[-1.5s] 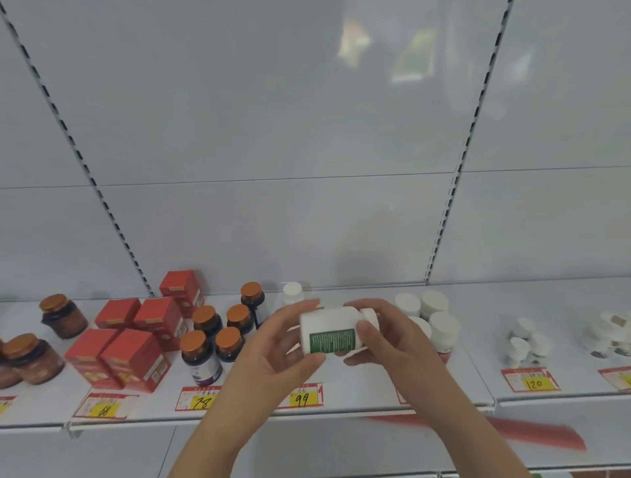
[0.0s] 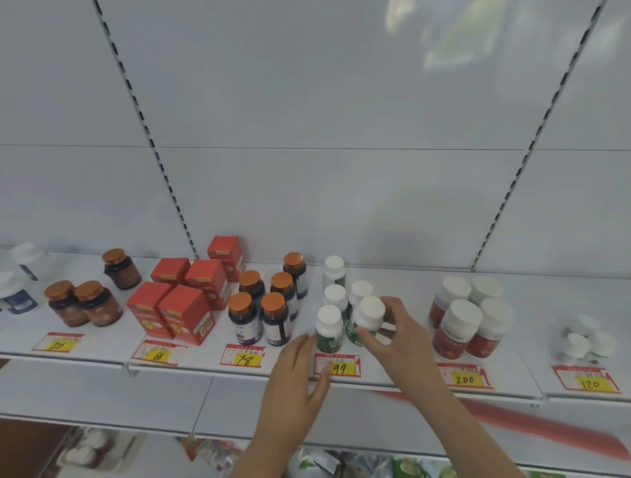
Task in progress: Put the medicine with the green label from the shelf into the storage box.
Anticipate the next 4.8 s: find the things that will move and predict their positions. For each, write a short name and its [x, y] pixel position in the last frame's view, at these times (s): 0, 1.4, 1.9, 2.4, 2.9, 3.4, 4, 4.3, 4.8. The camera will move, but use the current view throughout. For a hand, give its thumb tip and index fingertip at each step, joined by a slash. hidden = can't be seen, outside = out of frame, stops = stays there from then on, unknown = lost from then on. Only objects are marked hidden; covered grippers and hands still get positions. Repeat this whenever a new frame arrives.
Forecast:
white bottle with green label: [366, 320] [350, 347] stops
white bottle with green label: [329, 329] [321, 330] [346, 327] [339, 335] [347, 340] [326, 339] [327, 327] [327, 327] [324, 333]
white bottle with green label: [360, 295] [360, 295] [360, 295] [360, 295] [360, 295] [360, 295] [360, 295] [358, 292] [371, 273]
left hand: [327, 365]/[314, 333] [298, 304]/[323, 330] [317, 316]/[331, 305] [340, 347]/[329, 311] [354, 369]/[346, 325] [338, 359]/[322, 325] [338, 351]/[321, 318] [343, 356]/[320, 312] [316, 302]/[319, 292]
right hand: [357, 332]/[369, 306] [345, 334]/[341, 307] [348, 328]/[348, 306] [368, 306]/[350, 303] [371, 310]/[351, 308] [366, 323]/[359, 300] [362, 308]/[370, 282] [350, 290]/[357, 279] [388, 255]/[378, 256]

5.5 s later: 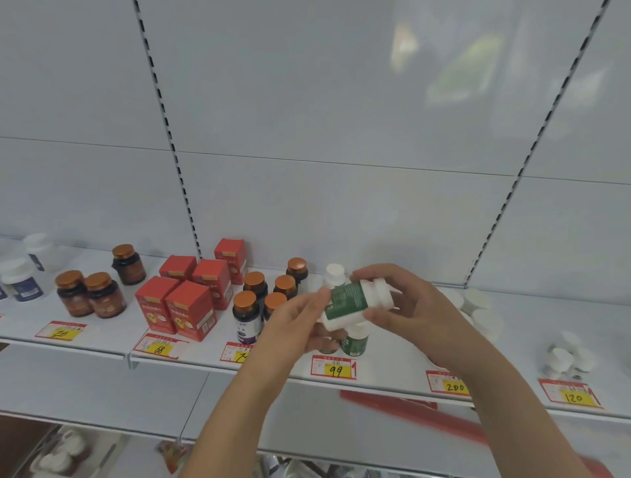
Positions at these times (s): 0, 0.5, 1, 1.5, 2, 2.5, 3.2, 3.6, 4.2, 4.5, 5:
white bottle with green label: [357, 303] [345, 297] [377, 274] [360, 300] stops
white bottle with green label: [335, 299] [335, 299] [335, 299] [335, 299] [331, 297] [333, 260] [344, 280] [345, 279] [335, 288] [341, 272] [332, 295]
left hand: [332, 291]/[345, 298] [354, 315]/[352, 273] [332, 327]/[312, 292] [339, 350]/[321, 312] [343, 350]/[317, 306] [308, 272]/[290, 247] [319, 268]/[333, 273] [337, 296]/[328, 262] [329, 308]/[323, 286] [331, 313]/[313, 292] [337, 341]/[328, 311]
right hand: [364, 311]/[356, 280] [368, 291]/[350, 272] [378, 270]/[387, 253] [355, 291]/[355, 285] [331, 302]/[325, 286] [353, 270]/[351, 246] [360, 282]/[354, 262] [374, 266]/[360, 259] [355, 272]/[344, 267] [346, 263]/[352, 253] [330, 295]/[336, 290]

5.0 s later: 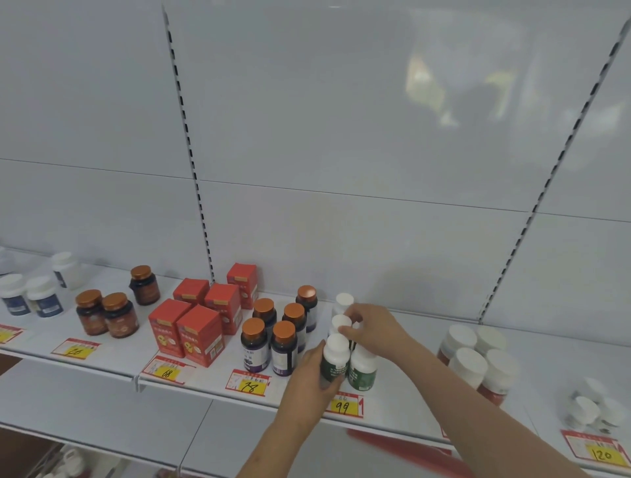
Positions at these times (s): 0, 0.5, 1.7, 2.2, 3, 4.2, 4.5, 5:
white bottle with green label: [343, 306] [341, 302] [468, 254] [436, 248] outside [50, 476] [62, 467] [67, 464]
left hand: [345, 375]/[337, 342] [342, 359]/[317, 329] [383, 294]/[384, 276] [339, 310]/[346, 305] outside outside outside outside
right hand: [339, 326]/[345, 321] [337, 302]/[341, 293] [436, 267]/[414, 263] [391, 273]/[393, 254] outside [77, 462]/[94, 454] [86, 454]/[101, 454] [92, 458]/[91, 464]

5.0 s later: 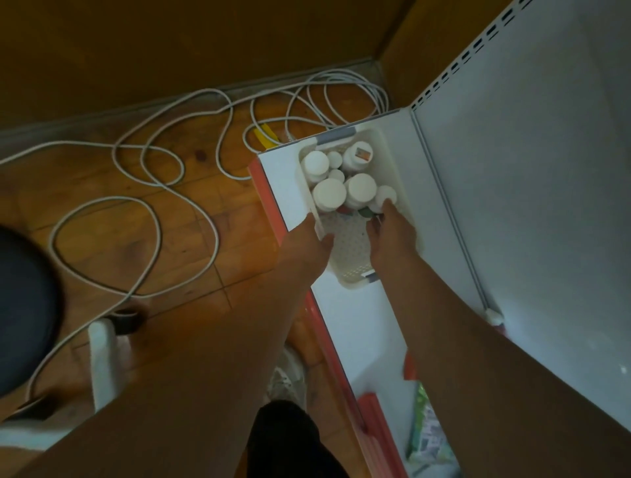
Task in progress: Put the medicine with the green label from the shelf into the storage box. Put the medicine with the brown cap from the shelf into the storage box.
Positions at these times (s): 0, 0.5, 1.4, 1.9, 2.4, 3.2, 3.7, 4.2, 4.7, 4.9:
white bottle with green label: [381, 200] [379, 203] [374, 186] [379, 190] [379, 190] hidden hidden hidden hidden hidden
white plastic storage box: [355, 205] [355, 205] [342, 214] [344, 211] [348, 217] stops
white jar with red label: [360, 190] [360, 190] [360, 190] [355, 198] [397, 287] hidden hidden hidden hidden hidden
left hand: [333, 229]/[313, 213] [330, 251]/[301, 234] [303, 247]/[298, 242] [319, 242]/[306, 233] [291, 444]/[273, 423] unknown
right hand: [383, 205]/[372, 209] [378, 211]/[389, 177] [380, 192]/[379, 174] [346, 206]/[337, 211] [461, 286]/[467, 216] unknown

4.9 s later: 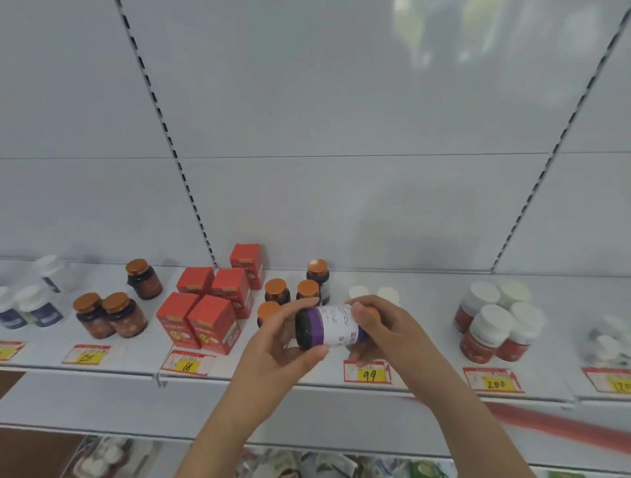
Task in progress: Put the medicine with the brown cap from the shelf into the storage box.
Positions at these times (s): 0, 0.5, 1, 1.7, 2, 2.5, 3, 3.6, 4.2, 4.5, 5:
purple-label bottle with brown cap: [333, 326] [341, 337] [342, 350] [299, 327] [293, 329] [284, 334] [266, 344] stops
purple-label bottle with brown cap: [268, 314] [268, 314] [268, 314] [268, 314] [268, 314] [267, 331] [260, 330] [269, 345] [276, 340] [291, 337] [257, 346]
left hand: [324, 350]/[319, 306] [329, 349]/[322, 326] [364, 366]/[342, 319] [280, 373]/[260, 352] [273, 381]/[263, 355] [271, 384]/[263, 355] [234, 316]/[259, 342] [248, 323]/[275, 343] [299, 355]/[281, 312] [296, 367]/[284, 323] [280, 357]/[264, 328]
right hand: [353, 304]/[345, 303] [362, 322]/[350, 296] [353, 329]/[328, 324] [293, 334]/[302, 303] [295, 339]/[302, 308] [253, 321]/[256, 298] [285, 320]/[274, 299] [286, 348]/[272, 317] [298, 322]/[273, 324] [312, 307]/[306, 297] [288, 333]/[288, 302]

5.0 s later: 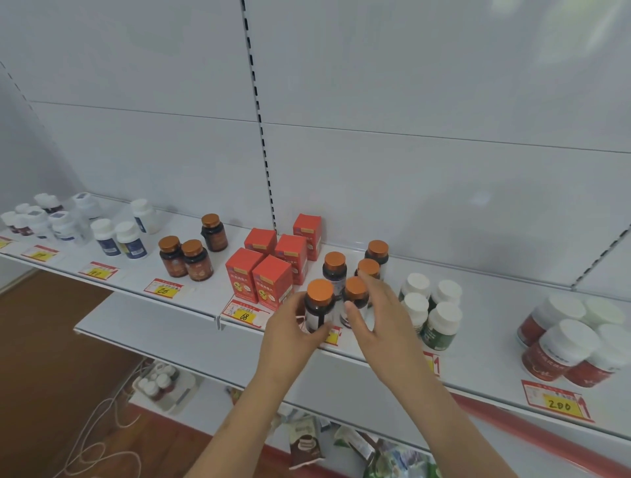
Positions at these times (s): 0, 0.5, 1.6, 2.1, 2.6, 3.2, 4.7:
purple-label bottle with brown cap: [318, 306] [321, 295] [323, 289] stops
purple-label bottle with brown cap: [334, 268] [334, 268] [333, 233] [360, 235] [371, 247] [336, 266] [334, 265]
left hand: [333, 324]/[321, 294] [334, 316]/[326, 297] [309, 212]/[327, 236] [326, 209]/[366, 244] [375, 270]/[376, 210] [368, 278]/[348, 248] [340, 251]/[334, 242]
right hand: [347, 303]/[350, 273] [350, 307]/[353, 277] [358, 236]/[351, 209] [385, 227]/[375, 214] [385, 230]/[361, 243] [344, 263]/[345, 243] [354, 267]/[360, 269]

